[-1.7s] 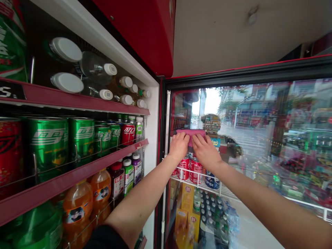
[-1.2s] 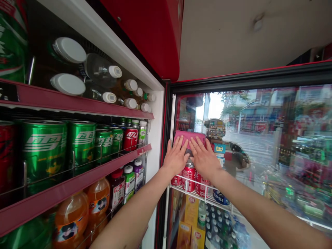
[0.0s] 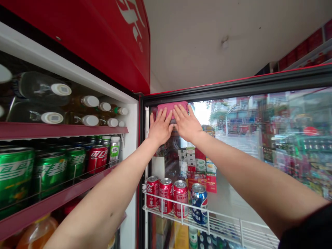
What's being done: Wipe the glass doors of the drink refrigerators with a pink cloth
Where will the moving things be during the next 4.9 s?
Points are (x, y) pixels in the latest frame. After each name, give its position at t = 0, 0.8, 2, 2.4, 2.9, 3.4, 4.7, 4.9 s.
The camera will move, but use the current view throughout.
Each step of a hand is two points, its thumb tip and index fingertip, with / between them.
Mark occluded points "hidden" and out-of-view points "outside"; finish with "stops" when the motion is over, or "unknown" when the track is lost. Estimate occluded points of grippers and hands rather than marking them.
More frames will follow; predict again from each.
pink cloth: (173, 109) (232, 109) (183, 128) (174, 158) (162, 113) (162, 138) (225, 134) (232, 105)
left hand: (172, 125)/(172, 112) (227, 127)/(228, 112) (179, 146)/(181, 132) (169, 175)/(172, 162) (157, 128)/(159, 117) (156, 152)/(160, 140) (216, 149)/(222, 136) (222, 120)/(227, 109)
right hand: (175, 124)/(173, 110) (228, 128)/(232, 112) (184, 146)/(182, 131) (177, 176)/(174, 162) (159, 126)/(160, 114) (160, 152)/(160, 139) (227, 151)/(223, 136) (232, 121)/(228, 107)

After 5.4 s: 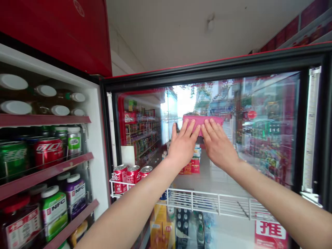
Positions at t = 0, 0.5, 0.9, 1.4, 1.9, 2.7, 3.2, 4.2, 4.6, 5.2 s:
pink cloth: (202, 123) (208, 144) (223, 87) (230, 114) (236, 150) (267, 79) (282, 96) (276, 149) (291, 164) (322, 170)
left hand: (193, 139)/(200, 126) (203, 162)/(208, 148) (215, 106)/(219, 91) (220, 132)/(226, 118) (229, 168)/(233, 155) (255, 100)/(261, 85) (273, 114)/(278, 100) (278, 166)/(276, 157) (287, 180)/(284, 175) (320, 213)/(285, 182)
right hand: (206, 141)/(201, 126) (213, 162)/(207, 148) (221, 105)/(221, 89) (230, 132)/(227, 115) (243, 169)/(234, 154) (267, 95)/(263, 82) (280, 110)/(278, 96) (287, 167)/(276, 154) (299, 175)/(289, 174) outside

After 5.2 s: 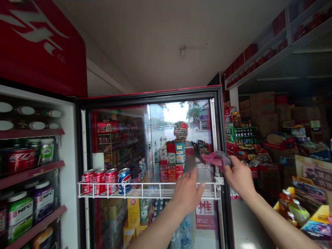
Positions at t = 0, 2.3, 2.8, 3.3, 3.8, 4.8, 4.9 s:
red-framed glass refrigerator door: (151, 180) hidden outside hidden hidden hidden hidden

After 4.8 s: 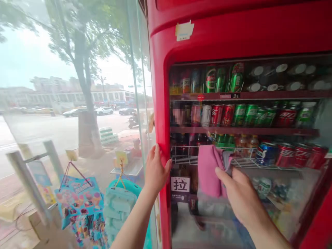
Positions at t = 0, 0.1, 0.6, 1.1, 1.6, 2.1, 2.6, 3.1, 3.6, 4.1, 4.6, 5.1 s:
pink cloth: (214, 170) (231, 131) (187, 124) (186, 134) (185, 110) (186, 69) (224, 64) (231, 91) (207, 121) (192, 67) (186, 112) (190, 142)
red-framed glass refrigerator door: (244, 163) (242, 151) stops
left hand: (168, 159)/(159, 144) (168, 158)/(159, 143) (183, 147)/(187, 131) (183, 151)/(182, 137) (181, 130)/(182, 115) (180, 91)/(182, 73) (219, 88)/(223, 69) (224, 114)/(227, 94) (201, 140)/(204, 124) (183, 86)/(186, 71) (178, 128)/(181, 114) (183, 156)/(187, 143)
right hand: (215, 167)/(212, 161) (225, 139)/(223, 139) (186, 139)/(181, 127) (187, 151)/(183, 137) (183, 127)/(181, 112) (182, 87)/(182, 70) (221, 84)/(221, 67) (226, 109)/(225, 93) (205, 139)/(204, 124) (188, 87)/(185, 69) (184, 127)/(180, 113) (191, 156)/(187, 144)

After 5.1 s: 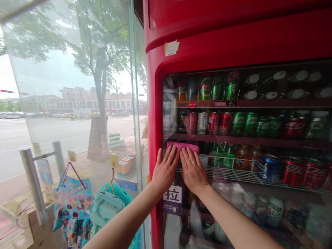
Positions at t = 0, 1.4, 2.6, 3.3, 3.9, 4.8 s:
pink cloth: (183, 149) (234, 121) (257, 115) (263, 106) (275, 62) outside
left hand: (174, 164)/(180, 151) (224, 139)/(231, 125) (245, 133)/(252, 117) (251, 125)/(261, 107) (266, 84)/(273, 65) outside
right hand: (183, 165)/(179, 151) (229, 141)/(231, 124) (253, 132)/(261, 114) (256, 127)/(262, 106) (269, 88)/(271, 67) outside

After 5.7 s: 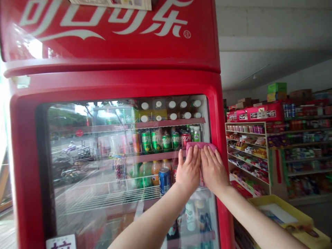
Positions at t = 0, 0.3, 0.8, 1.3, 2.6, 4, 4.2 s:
pink cloth: (201, 149) (197, 148) (176, 104) (178, 147) (155, 131) (129, 119) (129, 138)
left hand: (199, 167)/(202, 152) (192, 165)/(197, 151) (171, 119)/(175, 106) (172, 165)/(176, 151) (148, 147)/(152, 133) (121, 136)/(125, 120) (122, 155)/(125, 140)
right hand: (205, 162)/(200, 148) (198, 162)/(197, 148) (176, 119)/(176, 104) (178, 163)/(176, 149) (157, 145)/(151, 132) (129, 132)/(126, 119) (131, 151)/(124, 138)

